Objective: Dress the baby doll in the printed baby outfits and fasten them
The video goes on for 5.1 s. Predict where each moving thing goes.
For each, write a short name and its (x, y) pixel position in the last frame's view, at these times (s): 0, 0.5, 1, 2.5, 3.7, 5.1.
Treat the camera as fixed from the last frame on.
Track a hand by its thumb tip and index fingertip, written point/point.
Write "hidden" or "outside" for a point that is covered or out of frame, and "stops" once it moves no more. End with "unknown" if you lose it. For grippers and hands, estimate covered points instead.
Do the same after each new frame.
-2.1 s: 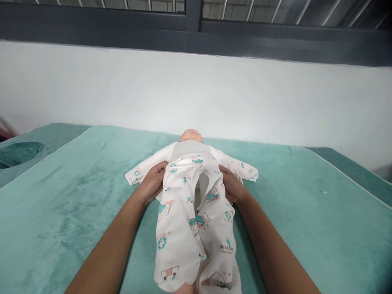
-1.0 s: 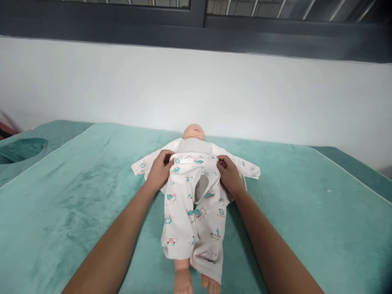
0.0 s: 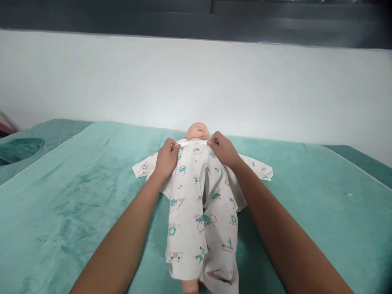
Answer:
left hand: (179, 145)/(178, 149) (180, 149)/(182, 149) (184, 146)/(182, 154) (178, 151)/(184, 149) (178, 151)/(185, 150) (180, 153)/(187, 147)
right hand: (210, 143)/(214, 145) (209, 146)/(209, 147) (198, 140)/(203, 144) (220, 163)/(219, 164) (218, 158)/(221, 159) (220, 156)/(220, 160)

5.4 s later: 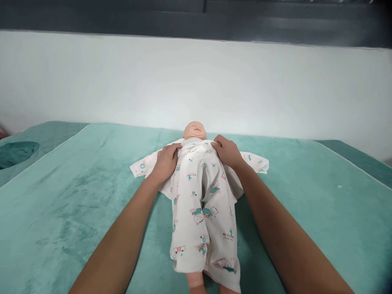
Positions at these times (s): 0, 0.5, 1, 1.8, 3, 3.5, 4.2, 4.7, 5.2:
white printed baby pants: (203, 206) (202, 206) (202, 206) (202, 210) (200, 206) (202, 218) (202, 215) (207, 239) (207, 238)
left hand: (177, 152)/(184, 147) (177, 153)/(183, 146) (176, 153)/(185, 144) (174, 155)/(183, 146) (165, 258)/(168, 247) outside/(183, 267) outside outside outside
right hand: (212, 144)/(215, 148) (203, 143)/(204, 145) (205, 143)/(204, 140) (192, 175)/(190, 184) (199, 275)/(196, 287) outside outside/(229, 285) outside outside

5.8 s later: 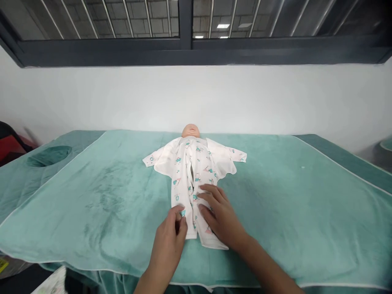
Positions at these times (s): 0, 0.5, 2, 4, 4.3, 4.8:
left hand: (185, 217)/(184, 209) (185, 206)/(179, 221) (175, 148)/(177, 145) (181, 181)/(185, 174) (181, 179)/(184, 175) (182, 181)/(185, 177)
right hand: (204, 205)/(197, 198) (206, 153)/(204, 150) (194, 145)/(188, 141) (196, 189)/(195, 179) (197, 190)/(195, 176) (199, 188)/(197, 176)

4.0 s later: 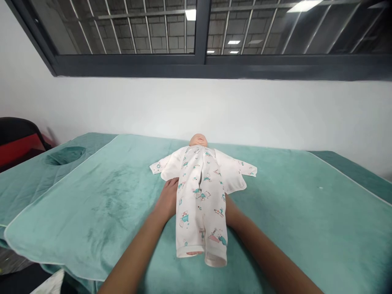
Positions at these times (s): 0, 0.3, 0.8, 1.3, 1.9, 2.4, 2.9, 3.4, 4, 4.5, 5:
white printed baby pants: (201, 198) (202, 198) (203, 199) (203, 202) (205, 219) stops
white printed baby shirt: (202, 165) (202, 165) (202, 165) (202, 165) (202, 165) (202, 169) (201, 169) (202, 166) (203, 174) stops
left hand: (187, 192)/(191, 185) (188, 191)/(190, 186) (188, 192)/(191, 188) (181, 192)/(181, 196) (176, 196)/(182, 192) (166, 182)/(167, 180) (164, 165)/(165, 172) (200, 186)/(200, 190) (197, 144)/(200, 141) (200, 147)/(202, 151) (200, 144)/(201, 145)
right hand: (203, 203)/(202, 191) (203, 205)/(201, 189) (206, 202)/(204, 188) (220, 196)/(212, 194) (239, 203)/(225, 201) (242, 184)/(246, 181) (239, 167)/(242, 173) (211, 189)/(208, 188) (209, 142)/(209, 143) (202, 150)/(206, 153) (205, 144)/(202, 146)

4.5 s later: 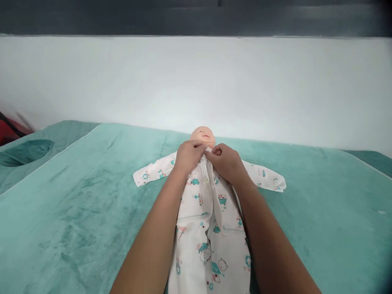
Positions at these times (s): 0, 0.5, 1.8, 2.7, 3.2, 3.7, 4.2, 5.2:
left hand: (204, 148)/(207, 152) (206, 143)/(207, 145) (209, 151)/(208, 142) (208, 148)/(206, 141) (205, 149)/(205, 141) (205, 152)/(208, 153) (210, 160)/(209, 164) (207, 160)/(208, 161)
right hand: (208, 152)/(213, 156) (212, 144)/(208, 146) (206, 155)/(209, 147) (202, 159)/(207, 147) (204, 157)/(207, 145) (211, 156)/(221, 166) (211, 156)/(218, 166) (208, 156)/(210, 165)

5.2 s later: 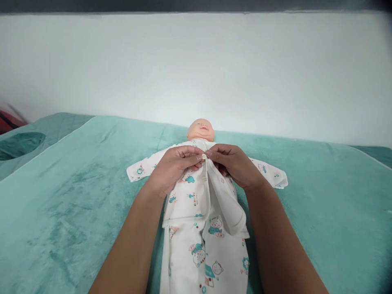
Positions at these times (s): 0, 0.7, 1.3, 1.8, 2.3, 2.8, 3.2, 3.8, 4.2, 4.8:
left hand: (205, 155)/(206, 156) (208, 155)/(204, 157) (208, 156)/(205, 159) (202, 161)/(204, 159) (200, 165)/(203, 160) (201, 164)/(202, 159) (200, 162)/(200, 155) (203, 158)/(197, 154) (203, 157)/(199, 154) (204, 155)/(202, 153)
right hand: (206, 151)/(209, 160) (209, 149)/(215, 162) (207, 162)/(209, 155) (202, 162)/(207, 156) (205, 164)/(206, 156) (205, 164)/(206, 156) (204, 160)/(206, 153) (205, 158)/(207, 151) (206, 158)/(208, 151) (206, 162)/(207, 150)

